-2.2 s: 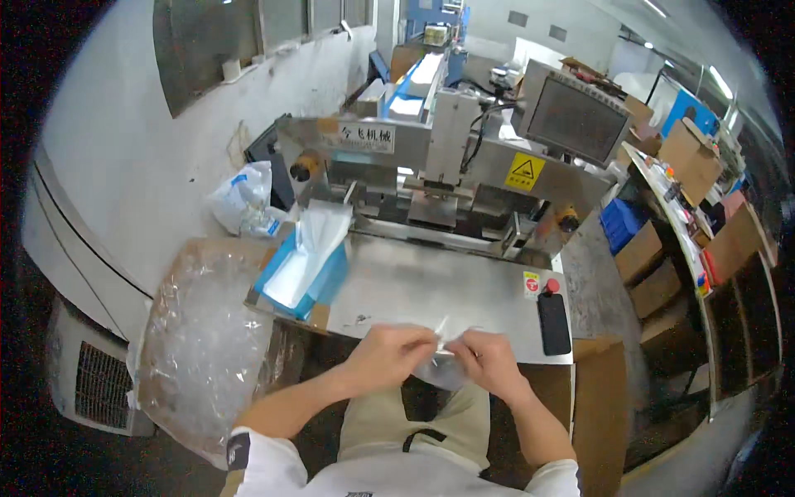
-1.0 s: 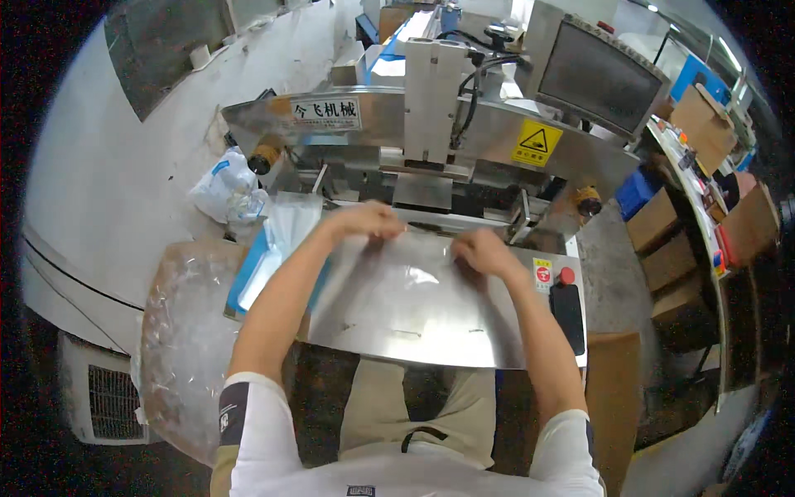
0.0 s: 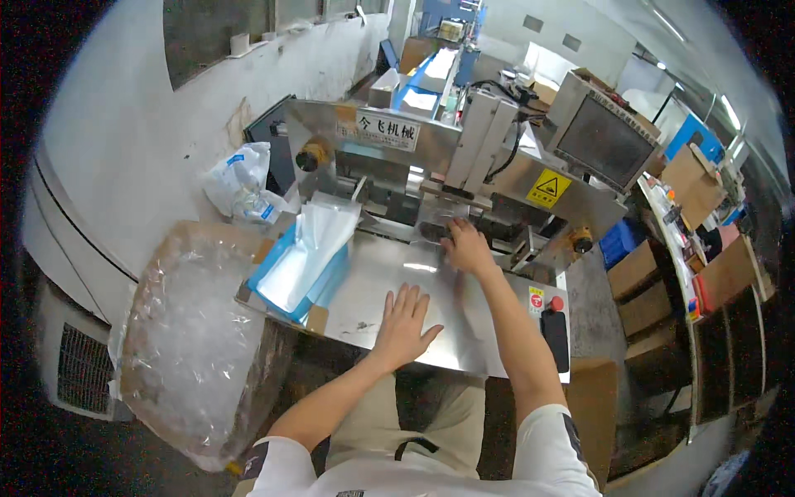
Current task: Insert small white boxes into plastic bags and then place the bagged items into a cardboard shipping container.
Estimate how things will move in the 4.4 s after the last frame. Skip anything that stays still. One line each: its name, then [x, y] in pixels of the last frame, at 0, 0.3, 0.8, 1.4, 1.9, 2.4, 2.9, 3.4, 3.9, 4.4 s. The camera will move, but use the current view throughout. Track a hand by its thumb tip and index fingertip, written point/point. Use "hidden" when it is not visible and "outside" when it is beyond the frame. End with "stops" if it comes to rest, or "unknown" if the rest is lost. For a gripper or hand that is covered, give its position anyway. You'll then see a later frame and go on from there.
clear plastic bag: [431, 236] [431, 237] [436, 252] [437, 255] [443, 260] [456, 308] [561, 370] [574, 478] [585, 429] [610, 418]
small white box: hidden hidden [437, 258] [437, 258] [442, 259] [455, 308] [561, 371] [575, 477] [587, 429] [610, 418]
left hand: [442, 327]/[428, 296] [440, 325]/[424, 293] [426, 308]/[395, 277] [422, 267]/[397, 249] [424, 273]/[417, 258] [430, 299]/[435, 291] [438, 268]/[417, 256] [401, 224]/[395, 217] [479, 377]/[471, 364] [583, 398]/[578, 396]
right hand: [449, 243]/[456, 223] [453, 230]/[460, 211] [459, 228]/[464, 216] [473, 288]/[477, 278] [454, 269]/[461, 252] [499, 338]/[518, 319] [566, 387]/[570, 379] [571, 491]/[586, 476] [586, 448]/[576, 440] [616, 447]/[602, 422]

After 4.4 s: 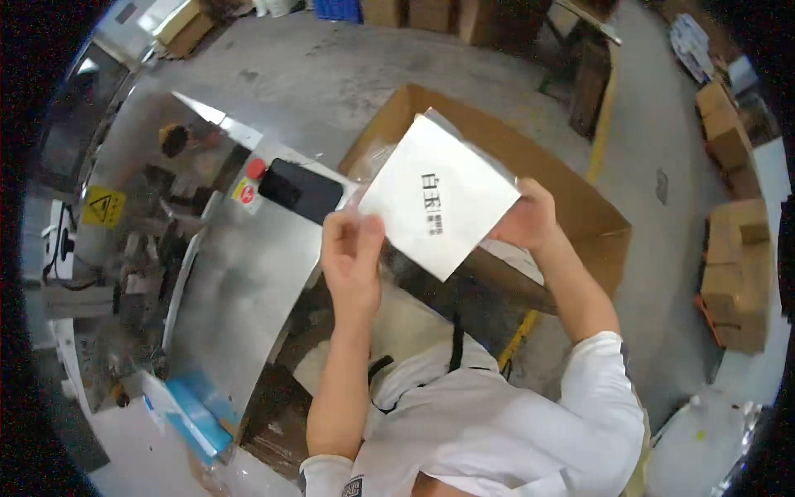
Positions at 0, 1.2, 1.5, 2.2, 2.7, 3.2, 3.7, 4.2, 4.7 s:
clear plastic bag: [437, 195] [529, 278] hidden hidden hidden hidden hidden hidden hidden
small white box: [437, 196] [529, 278] hidden hidden hidden hidden hidden hidden hidden
clear plastic bag: hidden hidden hidden [196, 387] [181, 408] [270, 388] [317, 393] [294, 369] [276, 346]
clear plastic offcut: [369, 162] [290, 364] hidden hidden hidden hidden hidden hidden hidden
left hand: [375, 221]/[368, 226] [284, 372]/[277, 369] [225, 469]/[226, 463] [180, 390]/[172, 390] [151, 410]/[152, 408] [251, 413]/[249, 401] [314, 417]/[298, 397] [294, 383]/[275, 354] [279, 375]/[261, 363]
right hand: [521, 185]/[462, 182] [547, 285]/[551, 286] [577, 300]/[571, 286] [490, 174]/[489, 170] [370, 210]/[352, 182] [241, 377]/[239, 371] [296, 380]/[295, 375] [302, 367]/[294, 365] [291, 353]/[284, 348]

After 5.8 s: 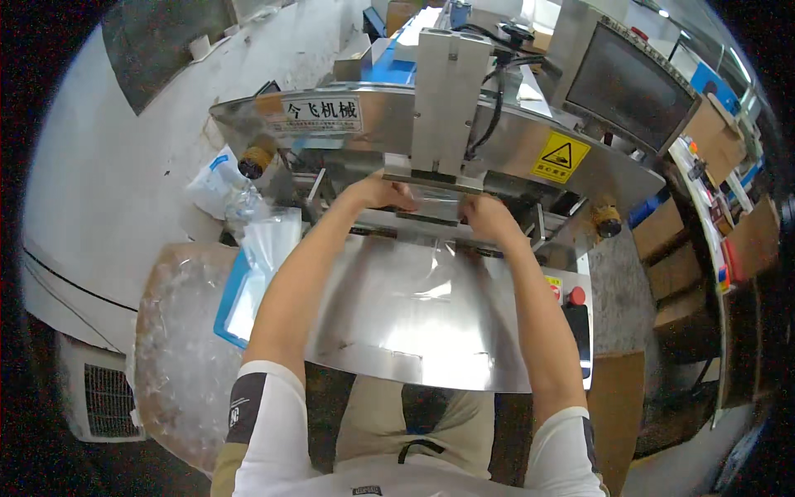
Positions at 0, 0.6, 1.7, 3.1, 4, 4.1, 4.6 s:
clear plastic bag: [434, 236] [423, 242] [424, 251] [564, 403] outside [538, 495] hidden
small white box: hidden hidden [423, 258] [563, 402] outside [537, 495] hidden
left hand: [416, 209]/[413, 200] [431, 338]/[412, 305] [410, 326]/[375, 292] [387, 212]/[388, 212] [254, 248]/[259, 238] [234, 249]/[239, 240] [200, 285]/[196, 270]
right hand: [468, 214]/[471, 214] [442, 224]/[454, 201] [466, 249]/[473, 225] [564, 420]/[595, 365] outside/[526, 496] outside/[552, 496] [566, 472]/[565, 470]

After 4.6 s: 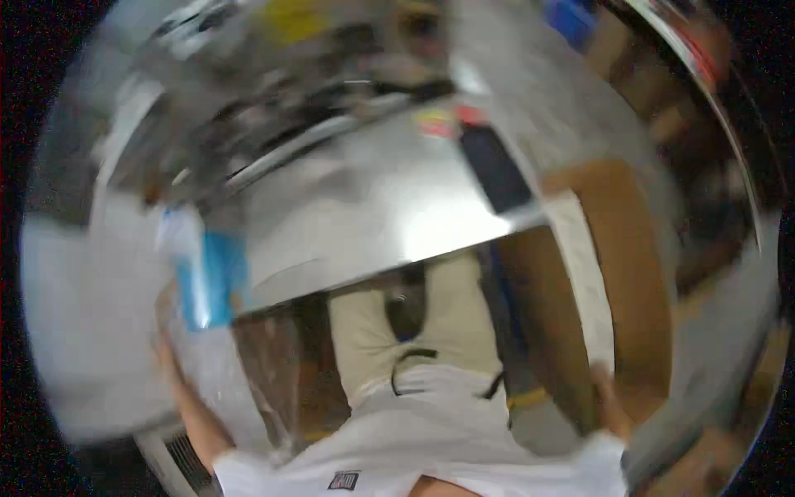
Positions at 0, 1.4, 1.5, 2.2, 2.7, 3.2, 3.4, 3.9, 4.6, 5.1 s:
clear plastic bag: hidden [353, 325] [358, 322] [358, 304] [340, 289] [298, 166] [295, 177] [294, 181] [291, 168] [291, 185]
left hand: [170, 330]/[161, 321] [326, 335]/[331, 326] [329, 335]/[333, 327] [328, 305]/[328, 299] [285, 296]/[288, 293] [270, 158]/[265, 165] [269, 150]/[265, 147] [333, 251]/[303, 229] [322, 248]/[283, 229] unknown
right hand: [586, 329]/[585, 327] [340, 312]/[343, 304] [350, 307]/[353, 301] [357, 302]/[358, 292] [359, 280]/[360, 273] [324, 140]/[327, 139] [308, 138]/[313, 129] [295, 151]/[297, 133] [297, 134]/[295, 120] [302, 145]/[304, 128]

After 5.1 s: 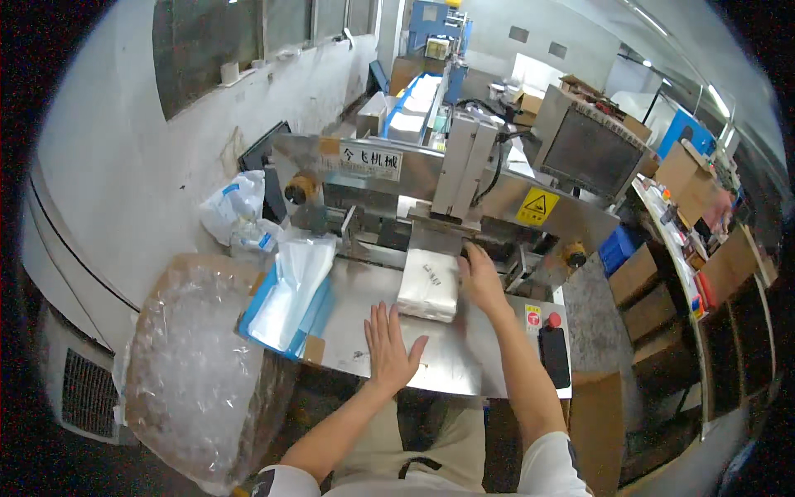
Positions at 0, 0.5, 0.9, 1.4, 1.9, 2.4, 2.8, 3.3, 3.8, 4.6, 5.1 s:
clear plastic bag: [430, 280] [430, 280] [429, 286] [563, 369] [547, 399] hidden hidden hidden hidden [586, 405] [586, 405]
small white box: [429, 285] [429, 285] [428, 286] [562, 369] [546, 400] hidden hidden hidden hidden [586, 405] [586, 405]
clear plastic bag: hidden hidden hidden hidden hidden hidden [280, 272] [285, 302] [387, 410] [456, 410] [440, 412]
right hand: [466, 261]/[470, 249] [473, 309]/[477, 299] [447, 286]/[459, 278] [576, 385]/[594, 358] [553, 405]/[555, 402] [576, 401]/[579, 394] [563, 398]/[564, 389] [547, 414]/[550, 416] [569, 393]/[569, 393] [487, 408]/[492, 399] [459, 408]/[462, 400]

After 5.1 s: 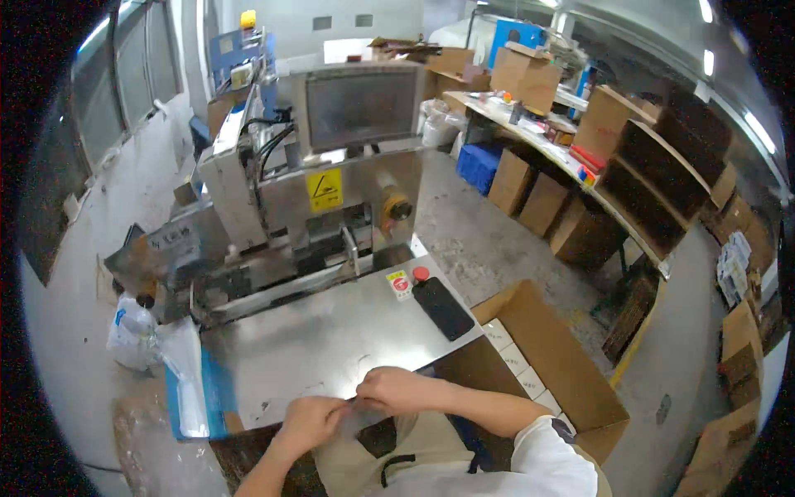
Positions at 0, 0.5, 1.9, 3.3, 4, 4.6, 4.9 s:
clear plastic bag: [358, 416] [311, 341] [284, 292] [288, 306] [454, 310] [491, 329] [509, 334]
small white box: hidden hidden hidden [289, 307] [454, 310] [491, 329] [509, 334]
left hand: [346, 411]/[347, 399] [285, 325]/[282, 328] [324, 362]/[293, 346] [275, 306]/[273, 321] [269, 285]/[274, 290] [197, 354]/[191, 346] [164, 421]/[147, 415]
right hand: [372, 404]/[371, 396] [335, 313]/[340, 313] [290, 273]/[286, 255] [308, 308]/[313, 297] [476, 310]/[475, 303] [498, 339]/[492, 349] [520, 349]/[517, 354]

